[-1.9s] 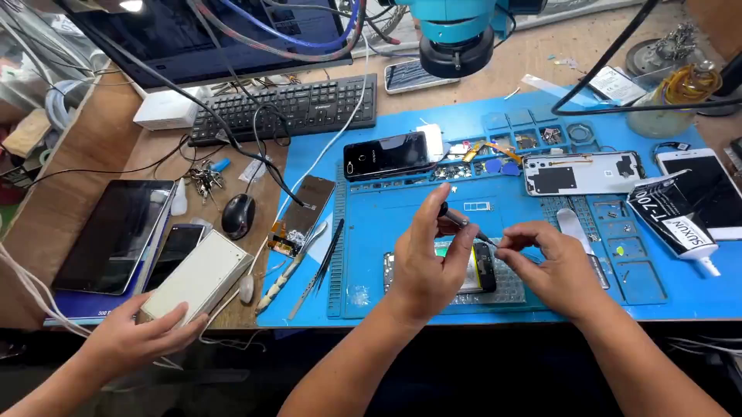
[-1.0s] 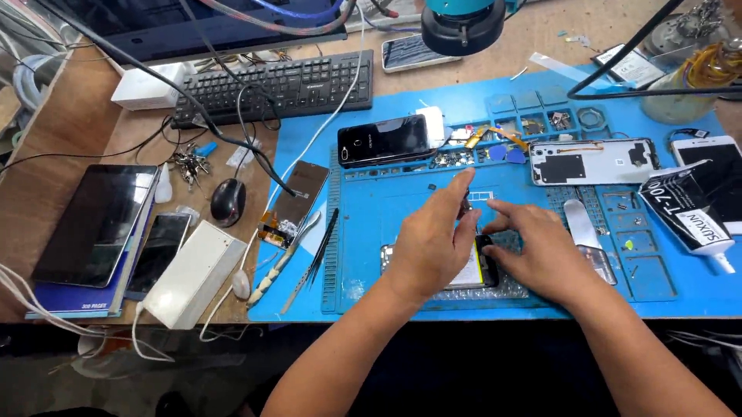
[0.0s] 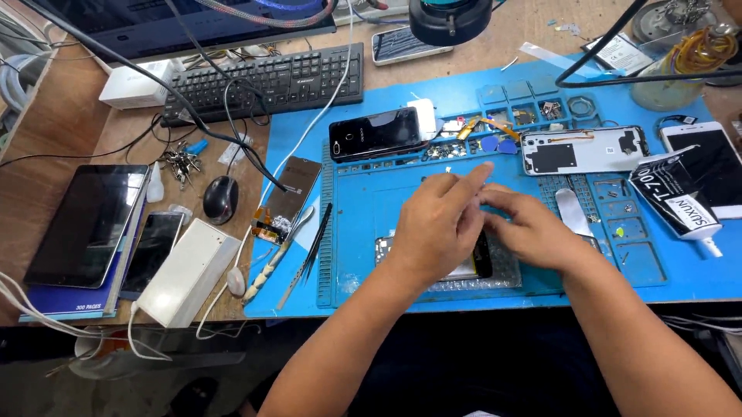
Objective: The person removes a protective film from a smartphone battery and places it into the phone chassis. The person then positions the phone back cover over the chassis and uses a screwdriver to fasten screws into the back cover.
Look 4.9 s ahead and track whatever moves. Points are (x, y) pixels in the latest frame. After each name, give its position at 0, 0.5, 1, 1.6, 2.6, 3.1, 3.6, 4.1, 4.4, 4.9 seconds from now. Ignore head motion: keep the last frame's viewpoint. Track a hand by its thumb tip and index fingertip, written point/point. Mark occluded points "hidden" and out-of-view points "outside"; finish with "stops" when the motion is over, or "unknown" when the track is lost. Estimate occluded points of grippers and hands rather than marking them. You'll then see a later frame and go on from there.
precision screwdriver: hidden hidden hidden (480, 192) hidden hidden (470, 197) (453, 205) (458, 208) (459, 221)
left hand: (473, 200)/(489, 169) (484, 199)/(497, 170) (490, 208)/(511, 184) (477, 202)/(485, 160) (477, 205)/(488, 166) (482, 215)/(491, 167) (471, 208)/(474, 166) (461, 209)/(437, 162) (468, 215)/(452, 168) (468, 224)/(463, 182)
right hand: (465, 212)/(456, 211) (472, 212)/(474, 202) (473, 221)/(476, 213) (470, 285)/(481, 222) (473, 278)/(478, 246) (496, 181)/(506, 174) (502, 200)/(505, 194) (495, 235)/(492, 205) (491, 237)/(481, 208) (499, 254)/(485, 253)

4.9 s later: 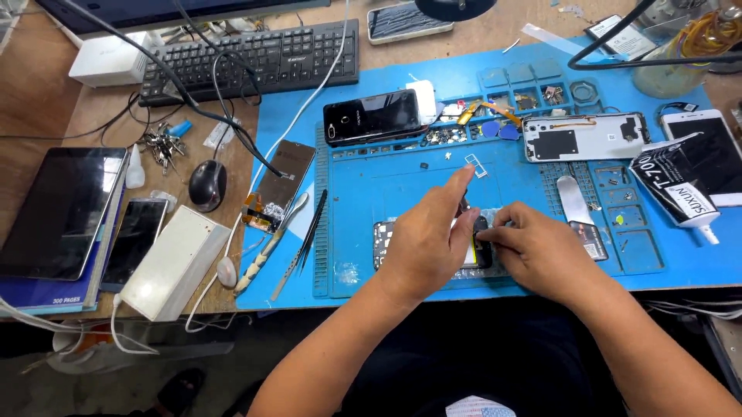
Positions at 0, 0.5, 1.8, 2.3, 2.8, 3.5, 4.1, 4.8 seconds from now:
left hand: (472, 212)/(469, 168) (463, 207)/(447, 161) (478, 220)/(475, 178) (476, 218)/(478, 177) (475, 216)/(480, 175) (481, 209)/(505, 180) (480, 218)/(509, 180) (480, 213)/(484, 170)
right hand: (499, 242)/(485, 241) (491, 237)/(487, 227) (491, 235)/(490, 233) (490, 241)/(489, 234) (488, 240)/(489, 233) (474, 230)/(466, 202) (496, 181)/(485, 179) (502, 232)/(499, 211)

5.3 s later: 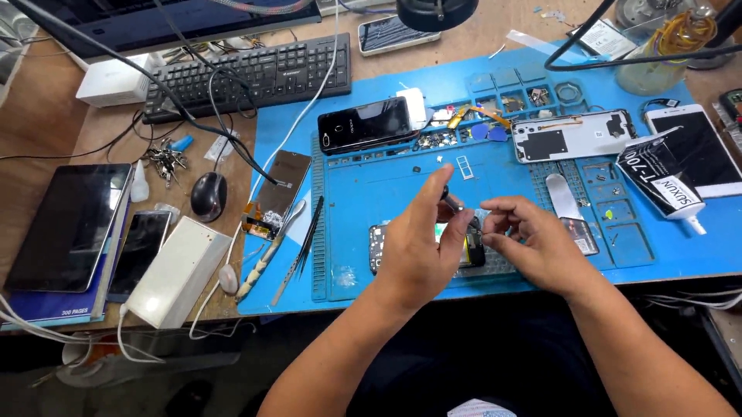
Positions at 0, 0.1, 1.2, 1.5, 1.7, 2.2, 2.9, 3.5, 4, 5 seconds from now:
precision screwdriver: (456, 205) (459, 208) hidden hidden hidden hidden hidden (452, 207) (459, 217) (465, 232)
left hand: (465, 214)/(447, 168) (468, 217)/(454, 170) (488, 230)/(515, 202) (489, 225)/(506, 203) (490, 224)/(499, 205) (471, 219)/(494, 196) (472, 233)/(495, 188) (461, 216)/(443, 171) (467, 224)/(447, 177) (466, 243)/(467, 200)
right hand: (488, 237)/(485, 205) (486, 239)/(481, 205) (471, 249)/(474, 239) (477, 239)/(465, 224) (478, 236)/(472, 207) (488, 181)/(484, 179) (481, 180)/(483, 178) (505, 224)/(500, 202) (491, 248)/(490, 218) (488, 260)/(479, 218)

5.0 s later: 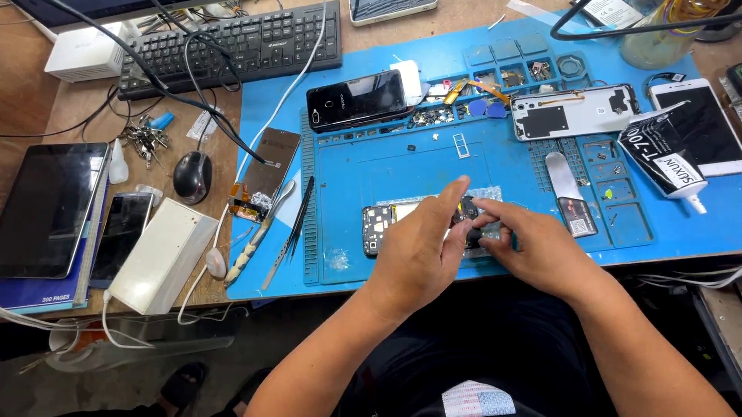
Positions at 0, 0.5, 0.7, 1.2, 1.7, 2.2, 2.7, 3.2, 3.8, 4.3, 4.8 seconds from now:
precision screwdriver: (461, 213) (481, 230) hidden hidden hidden hidden hidden (472, 129) (471, 180) (484, 221) (464, 221)
left hand: (462, 225)/(464, 179) (470, 237)/(496, 195) (496, 226)/(511, 199) (495, 222)/(512, 197) (487, 225)/(507, 196) (487, 232)/(500, 190) (488, 233)/(509, 189) (478, 128)/(470, 87) (476, 180)/(448, 129) (491, 229)/(491, 185) (467, 228)/(468, 185)
right hand: (483, 242)/(475, 199) (486, 241)/(477, 216) (482, 226)/(468, 225) (476, 233)/(468, 219) (479, 252)/(470, 217) (478, 254)/(473, 231) (487, 247)/(479, 238) (495, 226)/(492, 227) (504, 214)/(499, 207) (489, 246)/(494, 243) (488, 240)/(490, 241)

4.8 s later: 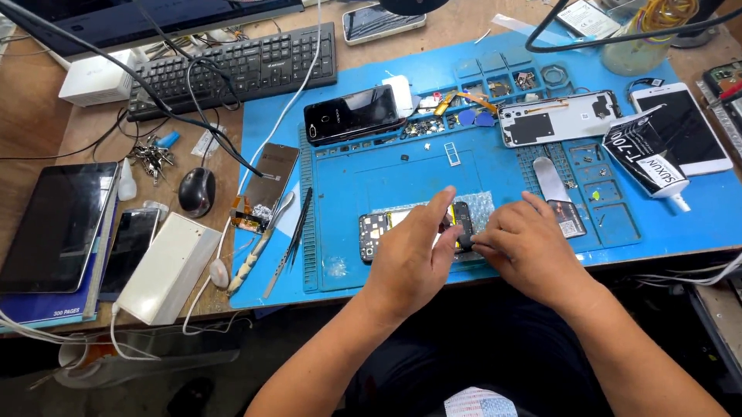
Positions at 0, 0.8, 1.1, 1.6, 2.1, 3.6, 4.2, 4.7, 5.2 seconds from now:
precision screwdriver: (449, 225) hidden hidden (463, 218) (471, 219) hidden hidden hidden hidden
left hand: (453, 231)/(451, 190) (471, 241)/(492, 211) (471, 242)/(494, 203) (468, 228)/(462, 184) (474, 233)/(474, 190) (491, 233)/(513, 210) (490, 233)/(512, 211) (477, 243)/(501, 208) (473, 245)/(475, 202)
right hand: (478, 244)/(480, 245) (476, 248)/(475, 249) (478, 248)/(475, 247) (476, 250)/(478, 247) (477, 247)/(479, 245) (480, 246)/(462, 232) (476, 247)/(472, 225) (522, 259)/(518, 252) (511, 263)/(511, 263)

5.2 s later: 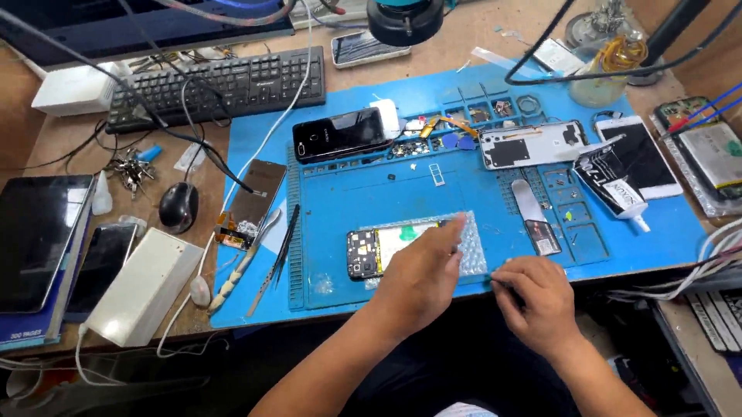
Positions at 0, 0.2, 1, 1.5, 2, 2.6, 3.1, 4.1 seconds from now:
precision screwdriver: hidden (358, 210) (305, 223) (300, 220) (265, 239) (293, 254) (277, 257) hidden
white phone back cover: (532, 146) (532, 146) (533, 144) (450, 208) (441, 214) (448, 213) (445, 209) (479, 181)
left hand: (460, 261)/(463, 219) (363, 247)/(344, 191) (298, 250)/(299, 227) (298, 251)/(294, 221) (269, 254)/(224, 235) (312, 252)/(280, 241) (294, 253)/(262, 242) (377, 273)/(378, 245)
right hand: (495, 279)/(495, 279) (511, 275)/(508, 271) (532, 165)/(531, 162) (450, 244)/(441, 229) (478, 239)/(475, 216) (483, 192)/(487, 199) (481, 236)/(478, 228) (417, 275)/(419, 250)

